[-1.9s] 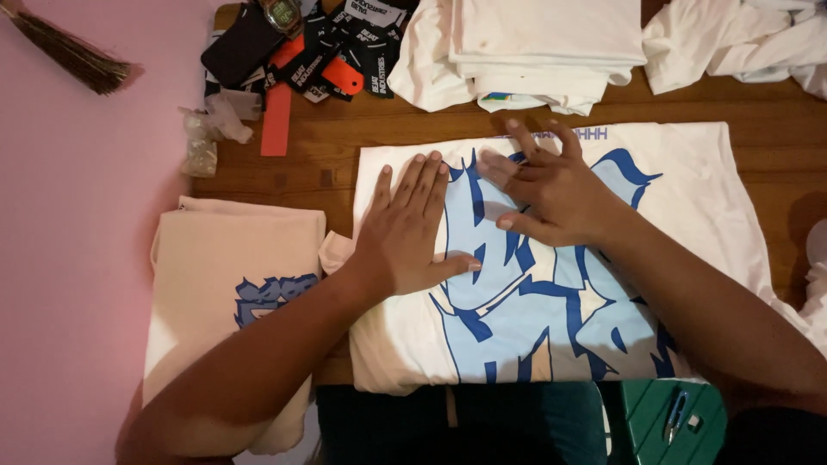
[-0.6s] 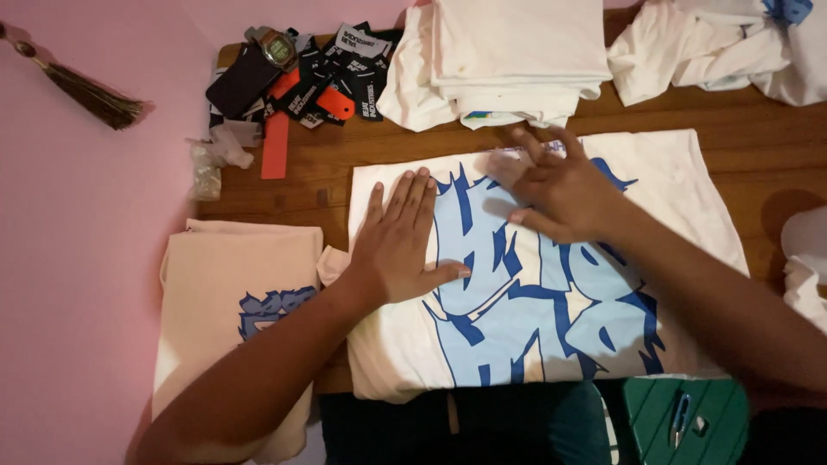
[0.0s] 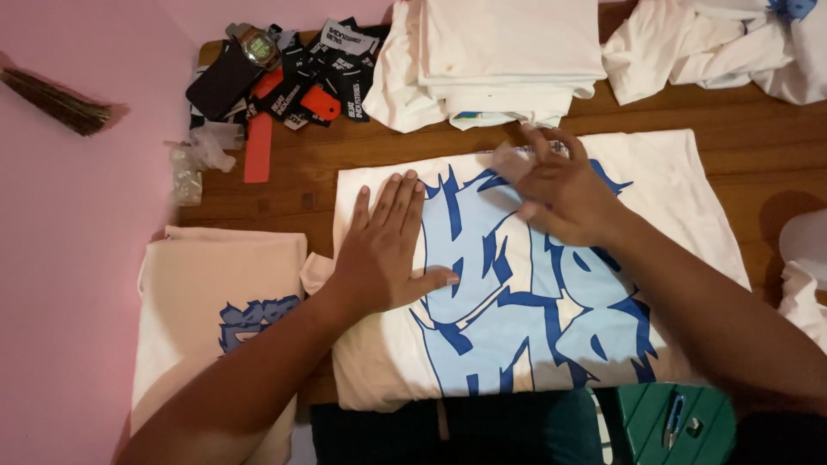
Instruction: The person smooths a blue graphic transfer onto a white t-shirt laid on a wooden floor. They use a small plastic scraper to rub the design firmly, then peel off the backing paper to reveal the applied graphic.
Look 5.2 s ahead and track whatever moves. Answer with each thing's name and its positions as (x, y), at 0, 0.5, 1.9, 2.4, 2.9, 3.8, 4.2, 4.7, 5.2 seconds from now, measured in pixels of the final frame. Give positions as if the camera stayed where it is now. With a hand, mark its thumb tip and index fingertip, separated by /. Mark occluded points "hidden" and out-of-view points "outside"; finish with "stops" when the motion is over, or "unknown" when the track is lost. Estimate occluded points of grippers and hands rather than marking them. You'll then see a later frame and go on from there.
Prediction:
small piece of clear tape: (510, 163) (536, 132) (477, 189) (478, 175) (454, 199) (474, 138) (436, 194) (452, 177) (454, 194)
right hand: (517, 208)/(504, 191) (535, 168)/(517, 173) (493, 231)/(477, 204) (520, 188)/(465, 184) (459, 262)/(446, 205) (483, 176)/(472, 160) (445, 237)/(430, 194) (443, 230)/(446, 184) (459, 260)/(451, 206)

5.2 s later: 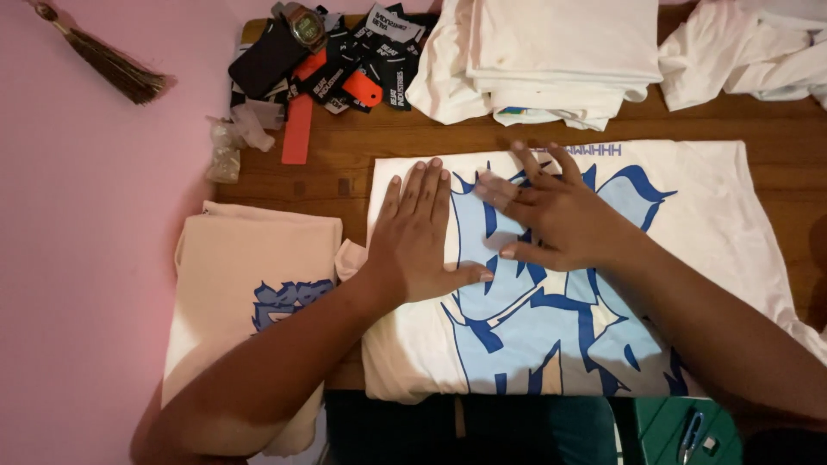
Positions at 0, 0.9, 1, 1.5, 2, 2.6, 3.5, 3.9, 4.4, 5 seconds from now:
small piece of clear tape: (496, 190) (482, 178) (519, 131) (474, 185) (496, 155) (461, 179) (479, 143) (494, 140) (480, 173) (515, 168)
left hand: (489, 266)/(450, 179) (489, 267)/(450, 178) (490, 269)/(450, 179) (487, 266)/(443, 176) (491, 267)/(443, 175) (477, 250)/(432, 171) stops
right hand: (497, 256)/(490, 202) (497, 224)/(482, 175) (528, 194)/(502, 160) (469, 188)/(482, 155) (508, 201)/(487, 180) (467, 216)/(467, 190) (485, 176)/(485, 175) (489, 170)/(487, 137) (502, 227)/(485, 187) (565, 167)/(500, 158)

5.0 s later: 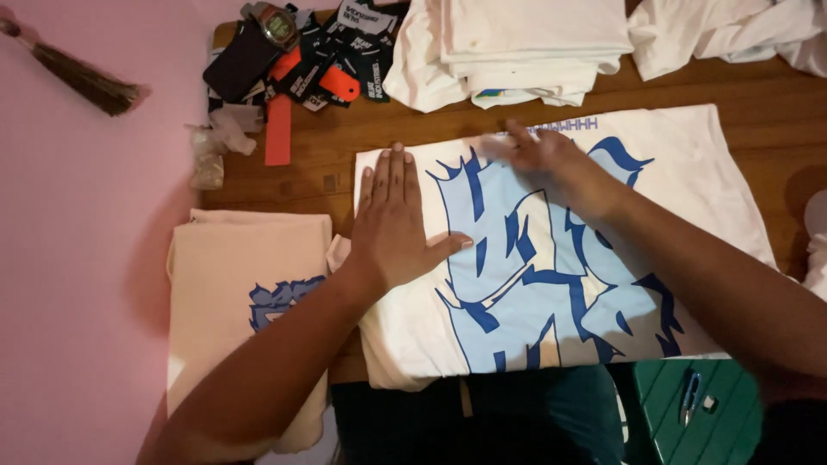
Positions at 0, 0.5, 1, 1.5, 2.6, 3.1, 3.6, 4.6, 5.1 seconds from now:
small piece of clear tape: (495, 149) (536, 128) (528, 160) (500, 195) (511, 220) (523, 219) (522, 228) (550, 199) (550, 205)
left hand: (468, 233)/(414, 159) (470, 234)/(415, 159) (470, 233)/(415, 159) (470, 233)/(415, 159) (486, 263)/(472, 182) (483, 265)/(468, 184) (483, 267)/(465, 179) stops
right hand: (543, 143)/(480, 141) (538, 157)/(513, 129) (538, 186)/(523, 148) (516, 241)/(498, 204) (529, 279)/(504, 226) (541, 281)/(515, 234) (558, 287)/(512, 243) (597, 245)/(538, 226) (589, 246)/(524, 207)

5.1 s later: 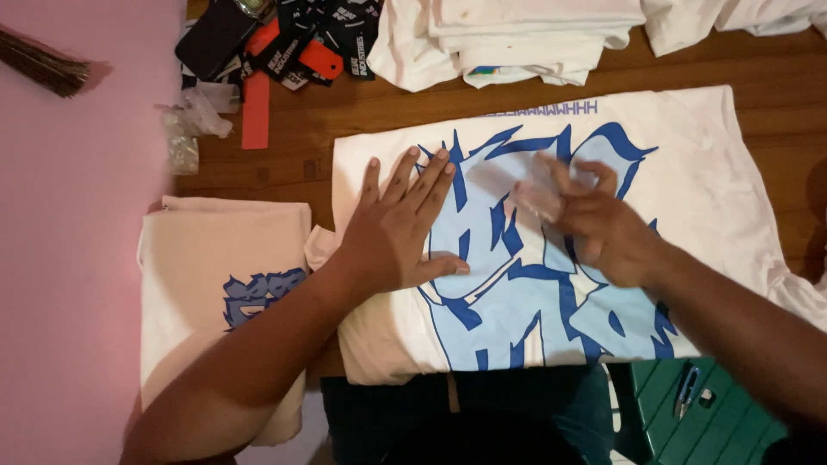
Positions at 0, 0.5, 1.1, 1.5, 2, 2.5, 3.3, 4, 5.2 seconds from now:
white t-shirt with large blue graphic: (539, 249) (539, 249) (539, 249) (539, 249) (542, 256) (554, 261) (579, 283) (553, 317) (525, 249)
small piece of clear tape: (538, 200) (533, 197) (599, 120) (710, 98) (765, 80) (756, 77) outside (767, 162) (744, 19)
left hand: (468, 266)/(449, 165) (469, 267)/(449, 168) (467, 263)/(454, 172) (413, 179)/(385, 169) (367, 185)/(343, 156) (343, 144)/(355, 126) (296, 232)/(312, 205) (392, 272)/(333, 235) (313, 186)/(309, 142)
right hand: (577, 248)/(511, 201) (573, 229)/(516, 194) (580, 195)/(557, 160) (687, 111)/(695, 92) (713, 135)/(743, 128) (737, 124)/(733, 78) outside (710, 227)/(749, 151) (705, 72)/(736, 24)

